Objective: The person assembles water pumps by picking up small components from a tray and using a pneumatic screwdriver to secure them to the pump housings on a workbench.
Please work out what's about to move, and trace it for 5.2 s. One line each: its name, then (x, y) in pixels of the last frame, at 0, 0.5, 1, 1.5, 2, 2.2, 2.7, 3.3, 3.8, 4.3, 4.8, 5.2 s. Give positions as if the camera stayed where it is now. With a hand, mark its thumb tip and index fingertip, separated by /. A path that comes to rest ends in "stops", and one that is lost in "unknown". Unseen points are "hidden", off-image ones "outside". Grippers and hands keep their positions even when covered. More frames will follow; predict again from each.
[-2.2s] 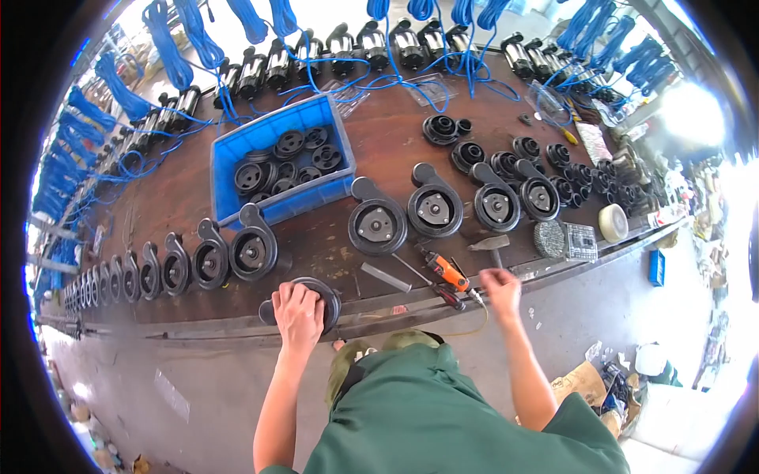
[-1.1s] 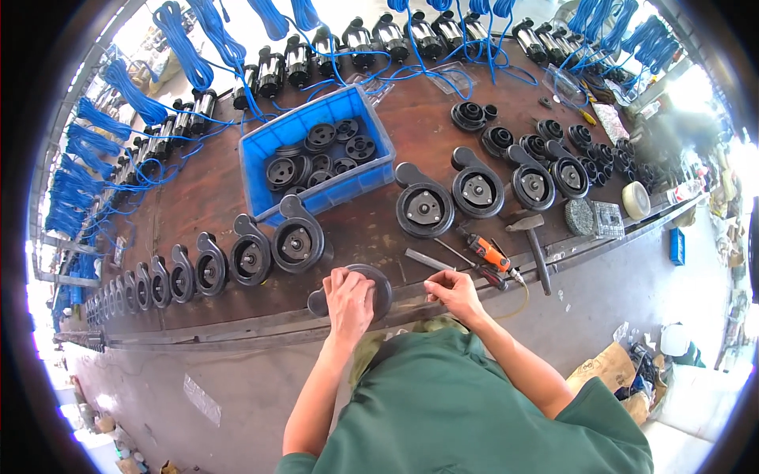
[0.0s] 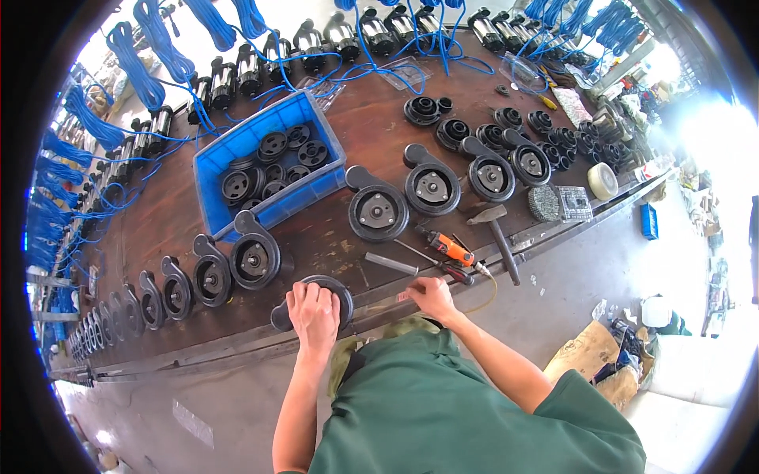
left hand: (332, 298)/(330, 295) (334, 299)/(329, 296) (336, 299)/(333, 296) (337, 296)/(335, 296) (336, 300)/(334, 295) (335, 297)/(333, 295) (334, 298)/(331, 296) (336, 296)/(332, 295) (295, 378)/(287, 373) (327, 314)/(321, 310) (334, 304)/(334, 297) (323, 320)/(316, 304)
right hand: (409, 290)/(411, 287) (412, 288)/(414, 286) (413, 291)/(414, 290) (409, 293)/(411, 291) (407, 296)/(409, 294) (409, 295)/(413, 294) (407, 294)/(410, 292) (401, 290)/(403, 288) (341, 298)/(337, 294) (370, 264)/(369, 258) (362, 281)/(371, 276) (374, 289)/(381, 280)

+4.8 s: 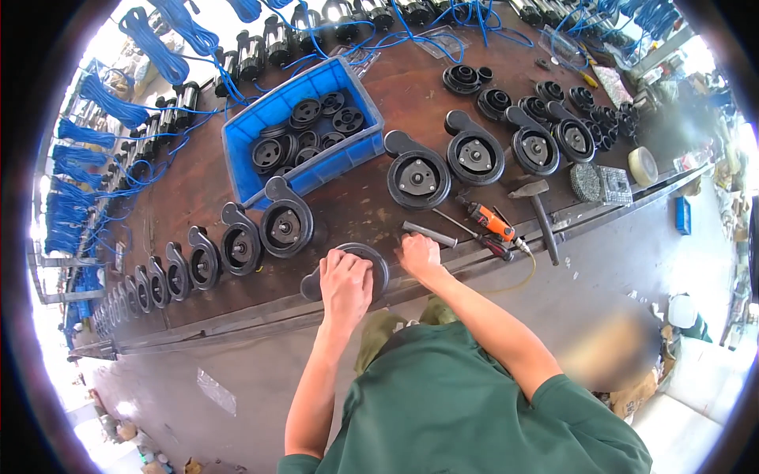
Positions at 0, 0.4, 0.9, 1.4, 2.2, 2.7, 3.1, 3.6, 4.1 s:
black pump housing: (353, 273) (354, 274) (362, 274) (373, 276) (376, 271) (363, 272) (354, 269) (362, 267) (390, 256)
small metal screw: hidden hidden (388, 317) (359, 312) (320, 315) (317, 305) (317, 299) (322, 307) (312, 323)
left hand: (369, 274)/(369, 266) (356, 290)/(350, 273) (386, 326)/(393, 316) (358, 324)/(360, 317) (319, 323)/(322, 318) (319, 314)/(322, 311) (320, 307)/(323, 305) (325, 316)/(328, 310) (313, 331)/(316, 326)
right hand: (398, 251)/(408, 247) (410, 260)/(418, 251) (393, 331)/(389, 323) (397, 279)/(398, 278) (385, 270)/(386, 265) (383, 271)/(384, 272) (378, 266)/(381, 264) (384, 263)/(387, 261) (391, 254)/(398, 251)

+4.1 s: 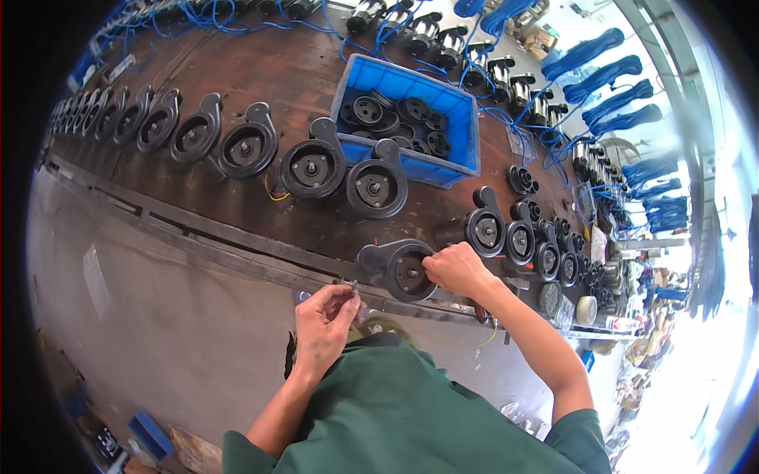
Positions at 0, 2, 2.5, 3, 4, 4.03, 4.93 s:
small metal screw: (355, 290) (580, 366) (608, 369) (620, 361) (633, 282) (633, 278) (635, 269)
left hand: (354, 299)/(354, 295) (580, 367)/(578, 366) (608, 370)/(606, 370) (620, 363)/(619, 362) (632, 286)/(631, 288) (633, 278)/(632, 280) (636, 271)/(633, 270)

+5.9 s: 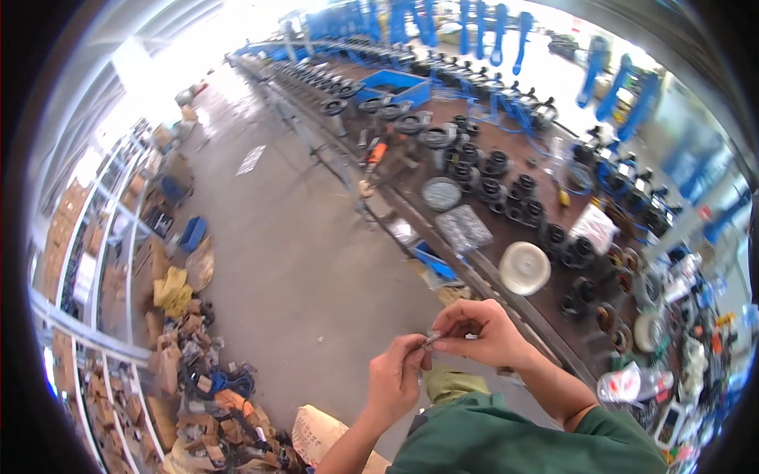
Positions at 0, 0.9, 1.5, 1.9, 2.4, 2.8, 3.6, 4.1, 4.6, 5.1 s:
black pump housing: (334, 108) (334, 108) (334, 108) (334, 108) (334, 108) (334, 108) (347, 131) (346, 130) (343, 124) (341, 119)
orange pneumatic screwdriver: (377, 154) (382, 148) (381, 158) (339, 125) (306, 82) (314, 89) (330, 92) (341, 91) stops
small metal screw: (429, 340) (300, 161) (310, 106) (319, 103) (308, 94) (307, 94) hidden hidden hidden hidden
left hand: (421, 350)/(422, 343) (297, 159)/(299, 168) (308, 106)/(307, 112) (316, 103)/(316, 104) (304, 96)/(305, 93) (309, 94)/(311, 91) (338, 111)/(348, 103) stops
right hand: (437, 345)/(437, 326) (381, 152)/(377, 153) (395, 155)/(387, 154) (346, 123)/(354, 124) (311, 83)/(318, 80) (317, 89)/(326, 88) (331, 96)/(342, 89) (342, 93)/(349, 89) stops

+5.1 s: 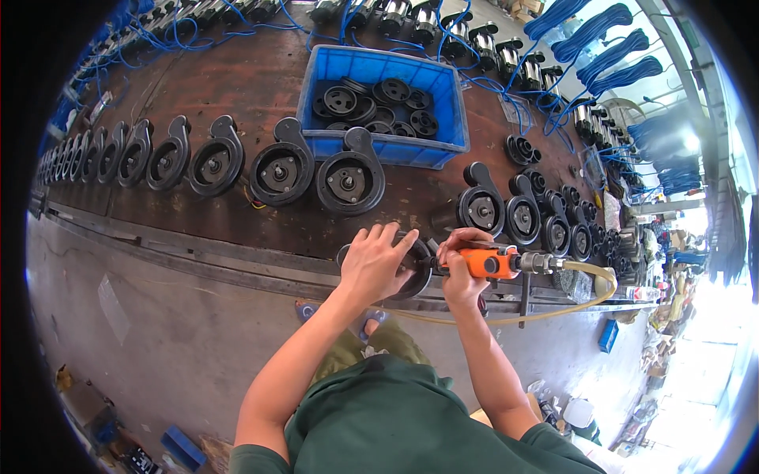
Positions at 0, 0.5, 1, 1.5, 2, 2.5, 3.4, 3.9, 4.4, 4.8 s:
black pump housing: (398, 265) (396, 264) (388, 260) (394, 262) (394, 263) (393, 263) (397, 263) (379, 259) (402, 270) (414, 224)
orange pneumatic screwdriver: (486, 263) (480, 257) (475, 266) (481, 256) (476, 254) (471, 253) (500, 329) (520, 337) (525, 320) (553, 336)
left hand: (406, 271)/(415, 232) (384, 254)/(362, 221) (488, 303)/(497, 254) (364, 228)/(351, 243) (363, 226)/(356, 245) (361, 227)/(356, 244) (389, 281)/(395, 257) (355, 249)/(342, 224) (400, 262)/(369, 252) (411, 219)/(400, 194)
right hand: (451, 251)/(462, 233) (439, 252)/(448, 236) (422, 260)/(430, 238) (441, 250)/(451, 237) (436, 249)/(445, 232) (430, 250)/(440, 231) (471, 313)/(484, 300) (499, 322)/(513, 312) (505, 311)/(516, 299) (532, 321)/(547, 312)

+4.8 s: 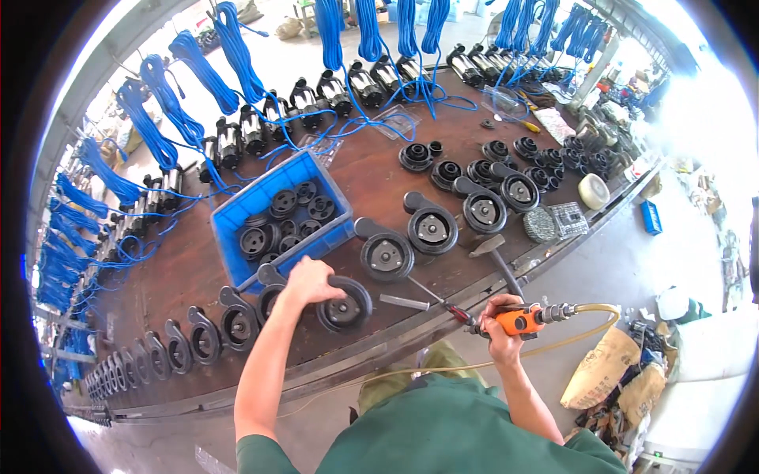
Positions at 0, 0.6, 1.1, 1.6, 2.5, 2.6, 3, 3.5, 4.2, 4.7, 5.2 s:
black pump housing: (342, 303) (327, 289) stops
orange pneumatic screwdriver: (518, 320) (505, 255) (460, 218) (429, 222) (411, 208) (404, 206) (392, 207) (409, 207) (414, 209) (391, 217) (377, 217)
left hand: (342, 298)/(328, 283) (369, 277)/(369, 259) (388, 278)/(378, 248) (389, 276)/(378, 259) (392, 274)/(380, 261) (392, 273)/(380, 261) (391, 271)/(379, 264) (388, 270)/(379, 261) (385, 257)/(374, 244) (374, 274)/(323, 252) (379, 282)/(321, 255)
right hand: (486, 319)/(495, 303) (470, 265)/(474, 243) (426, 228)/(426, 207) (400, 234)/(400, 218) (382, 223)/(381, 210) (379, 221)/(376, 209) (370, 223)/(365, 213) (382, 221)/(376, 207) (387, 230)/(382, 212) (368, 240)/(359, 225) (359, 237)/(350, 225)

